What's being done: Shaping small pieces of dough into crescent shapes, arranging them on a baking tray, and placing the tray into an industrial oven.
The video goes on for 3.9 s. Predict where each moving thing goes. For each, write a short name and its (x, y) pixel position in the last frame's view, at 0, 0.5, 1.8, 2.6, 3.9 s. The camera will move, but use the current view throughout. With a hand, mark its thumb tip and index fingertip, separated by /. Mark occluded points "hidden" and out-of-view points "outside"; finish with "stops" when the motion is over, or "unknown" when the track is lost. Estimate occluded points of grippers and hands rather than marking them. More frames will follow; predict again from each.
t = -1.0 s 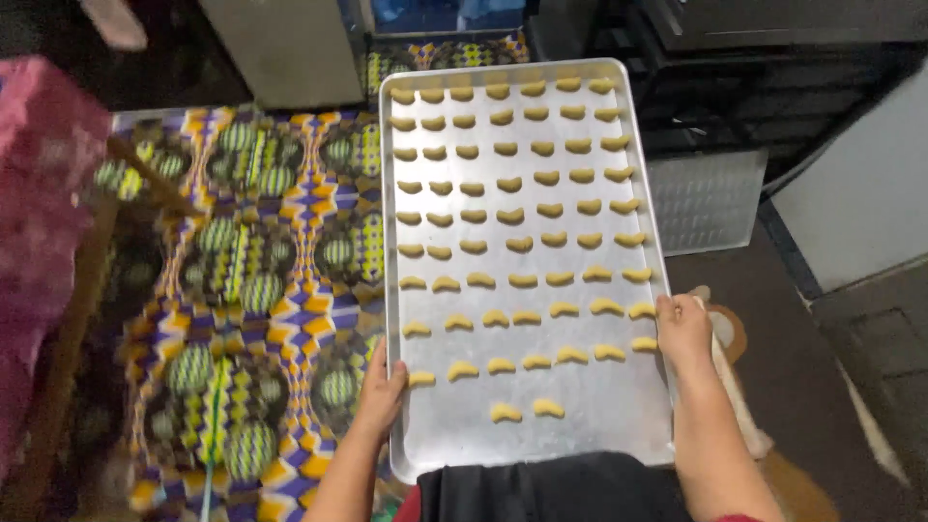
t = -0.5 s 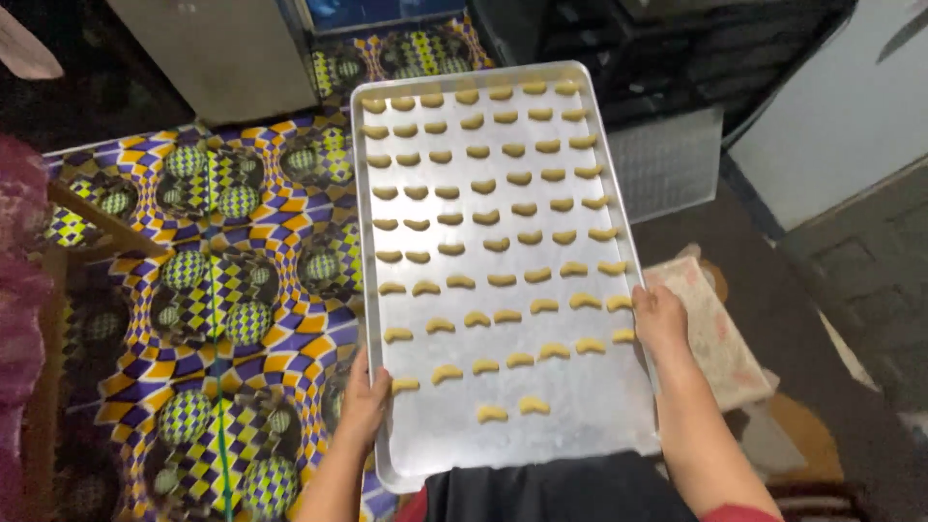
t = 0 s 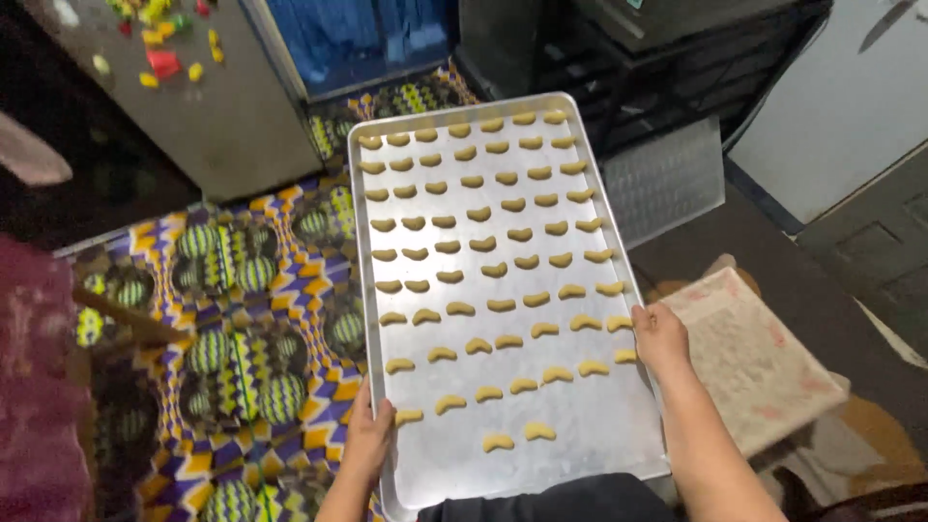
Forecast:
metal baking tray with dough crescents: (496, 293) (489, 300) (504, 303) (517, 274) outside
left hand: (386, 399)/(375, 369) (376, 394)/(364, 360) (381, 333)/(369, 299) (379, 276)/(374, 255) (466, 175)/(473, 146)
right hand: (637, 304)/(641, 319) (633, 306)/(633, 317) (649, 300)/(647, 311) (582, 420)/(611, 380) (623, 94)/(612, 63)

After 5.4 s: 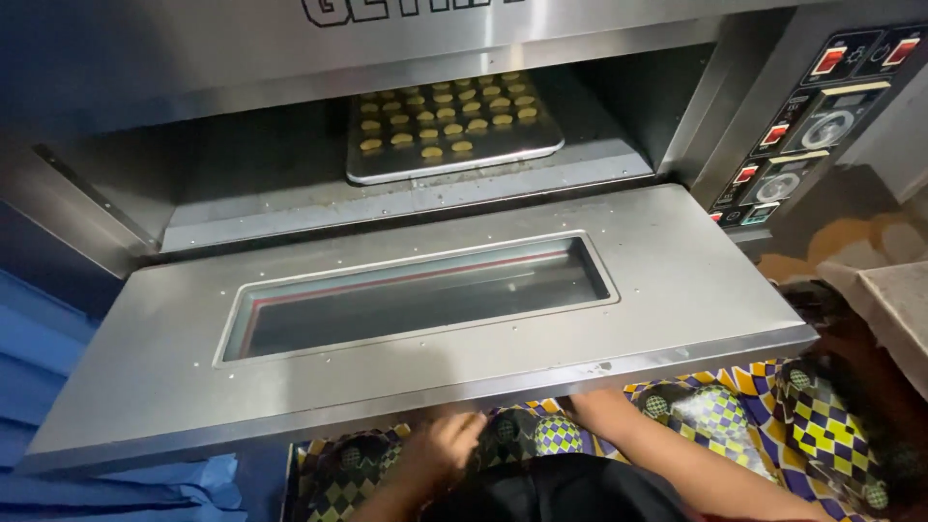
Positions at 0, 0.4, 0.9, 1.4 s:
steel oven door with window: (418, 312) (410, 312) (411, 348) (388, 279)
left hand: (471, 440)/(477, 419) (444, 447)/(441, 435) (420, 445)/(417, 409) (391, 319)/(366, 286)
right hand: (568, 405)/(565, 389) (570, 408)/(562, 388) (583, 432)/(579, 423) (542, 313)/(544, 282)

